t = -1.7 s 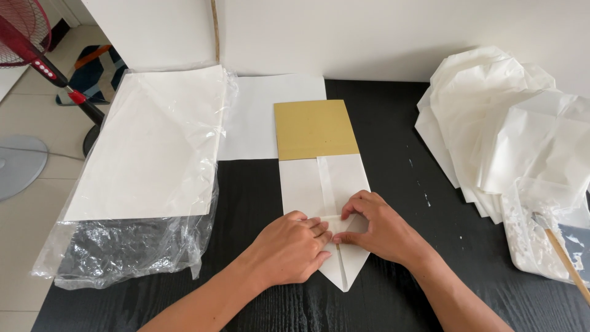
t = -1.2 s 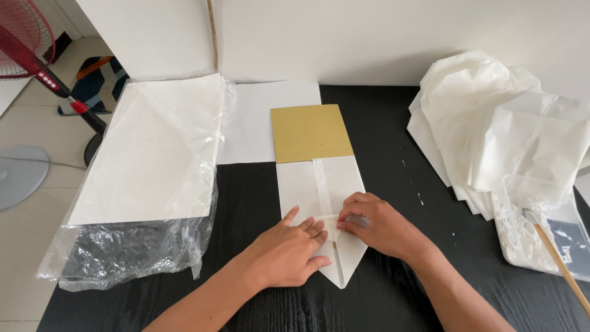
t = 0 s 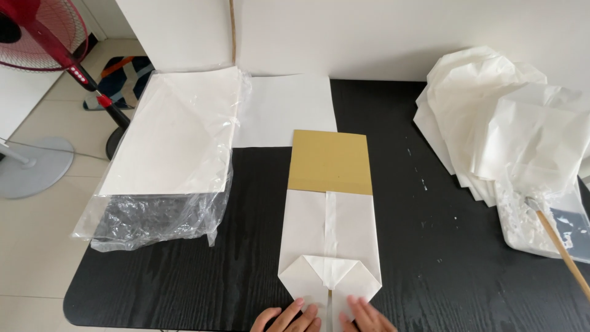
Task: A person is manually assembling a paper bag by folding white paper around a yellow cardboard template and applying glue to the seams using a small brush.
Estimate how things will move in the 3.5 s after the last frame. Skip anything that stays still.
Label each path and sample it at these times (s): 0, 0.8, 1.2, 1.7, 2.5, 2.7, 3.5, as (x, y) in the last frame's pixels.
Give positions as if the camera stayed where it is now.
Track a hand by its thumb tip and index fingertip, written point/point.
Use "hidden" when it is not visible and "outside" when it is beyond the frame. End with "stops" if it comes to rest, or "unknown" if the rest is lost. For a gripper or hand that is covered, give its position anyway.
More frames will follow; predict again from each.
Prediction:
white paper bag wrapped around yellow cardboard template: (330, 221) (331, 223) (327, 214) (321, 209) (321, 205) (319, 204) (320, 200)
left hand: (317, 329)/(318, 320) (326, 317)/(319, 307) (329, 290)/(319, 294) (339, 274)/(314, 273) (337, 273)/(313, 271) (336, 273)/(304, 274) (342, 266)/(308, 256)
right hand: (343, 331)/(342, 312) (345, 310)/(347, 309) (352, 292)/(353, 292) (341, 269)/(361, 281) (340, 286)/(372, 285) (325, 294)/(367, 284) (444, 318)/outside

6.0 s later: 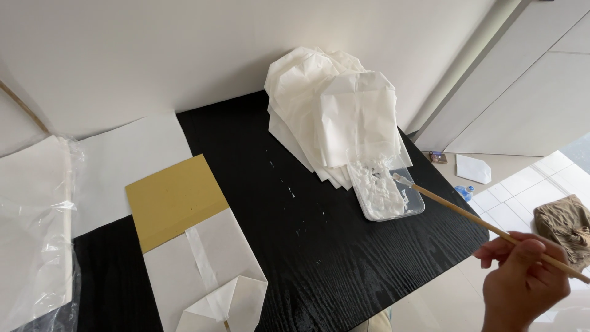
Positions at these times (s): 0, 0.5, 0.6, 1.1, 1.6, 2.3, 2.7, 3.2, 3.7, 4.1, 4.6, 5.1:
white paper bag wrapped around yellow cardboard template: (196, 249) (196, 249) (196, 249) (195, 259) (204, 254) stops
wooden-handled glue brush: (489, 227) (450, 213) (447, 211) (378, 246) (272, 323) outside (285, 325) (266, 321) (291, 329) (330, 318) (318, 330) outside
right hand: (535, 234)/(512, 237) (460, 223)/(457, 217) (458, 220)/(453, 214) (456, 237)/(447, 241) (344, 289)/(340, 273) (338, 292)/(336, 293) (357, 282)/(349, 279) (320, 276)/(317, 283) (354, 278)/(352, 284) (405, 267)/(390, 277) (385, 287)/(372, 289) (390, 294)/(377, 293)

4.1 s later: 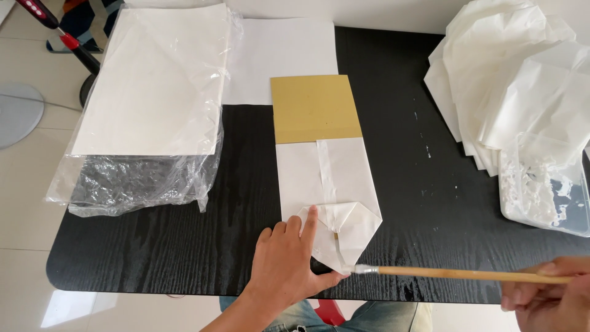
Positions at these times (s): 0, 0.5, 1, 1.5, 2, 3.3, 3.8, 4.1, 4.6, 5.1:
wooden-handled glue brush: (475, 275) (473, 278) (477, 281) (481, 278) (479, 270) (452, 230) (488, 232) (497, 276) (495, 294) (495, 307)
left hand: (344, 277)/(312, 208) (343, 276)/(313, 209) (345, 273)/(313, 209) (343, 274)/(313, 210) (343, 273)/(313, 210) (347, 277)/(312, 210) (340, 278)/(335, 218) (344, 274)/(355, 222) (356, 273)/(363, 217) (357, 272)/(363, 216)
right hand: (588, 270)/(547, 271) (571, 276)/(521, 273) (577, 284)/(528, 279) (583, 290)/(532, 281) (581, 275)/(524, 272) (519, 189)/(493, 218) outside/(565, 229) outside/(589, 293) outside/(538, 315) outside

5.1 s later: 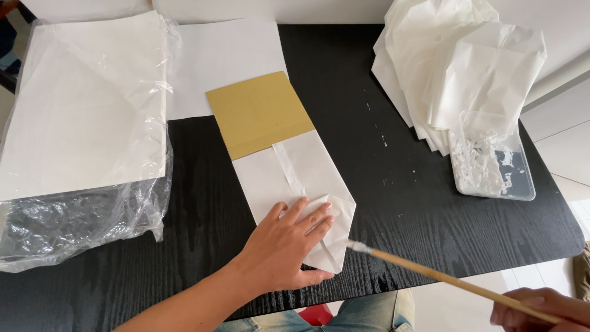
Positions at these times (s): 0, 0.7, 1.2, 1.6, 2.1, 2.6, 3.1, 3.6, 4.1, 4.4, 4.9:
wooden-handled glue brush: (464, 285) (465, 284) (464, 289) (463, 284) (458, 282) (457, 289) (456, 284) (456, 278) (454, 270) (458, 263) (456, 264)
right hand: (551, 318)/(509, 319) (538, 295)/(496, 316) (544, 302)/(498, 311) (559, 302)/(513, 290) (558, 294)/(501, 290) (543, 295)/(501, 293) (566, 295)/(511, 284) (558, 291)/(509, 282) (553, 286)/(502, 277) (566, 288)/(513, 268) (549, 274)/(497, 264)

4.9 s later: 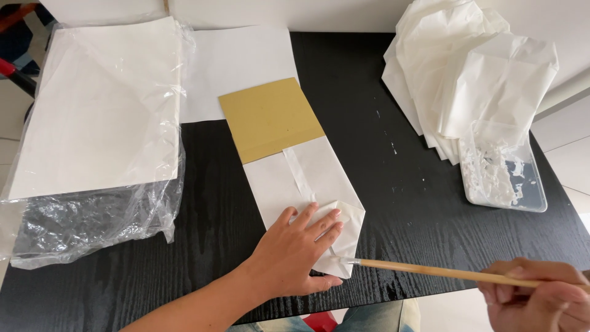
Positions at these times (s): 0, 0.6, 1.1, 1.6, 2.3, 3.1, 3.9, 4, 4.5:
wooden-handled glue brush: (468, 275) (468, 276) (452, 264) (455, 268) (468, 279) (473, 280) (476, 280) (471, 276) (475, 281)
right hand: (567, 289)/(511, 277) (562, 284)/(513, 277) (524, 266)/(480, 261) (529, 273)/(485, 266) (564, 300)/(513, 278) (570, 306)/(511, 280) outside/(534, 282) (568, 302)/(513, 283) (546, 278)/(544, 280)

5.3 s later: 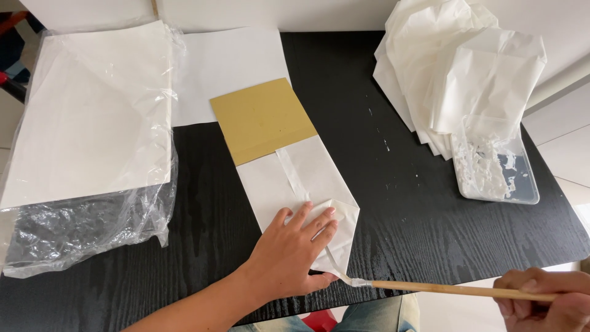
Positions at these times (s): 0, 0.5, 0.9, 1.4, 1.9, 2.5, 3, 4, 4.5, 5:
wooden-handled glue brush: (475, 290) (472, 280) (477, 275) (473, 286) (448, 262) (449, 256) (462, 255) (437, 244) (466, 244) (461, 251)
right hand: (583, 300)/(531, 292) (573, 299)/(519, 286) (584, 305)/(538, 284) (589, 300)/(543, 289) (529, 258)/(481, 262) (538, 250)/(490, 252) (555, 252)/(503, 254) (501, 234)/(460, 240) (550, 236)/(504, 241) (530, 243)/(484, 247)

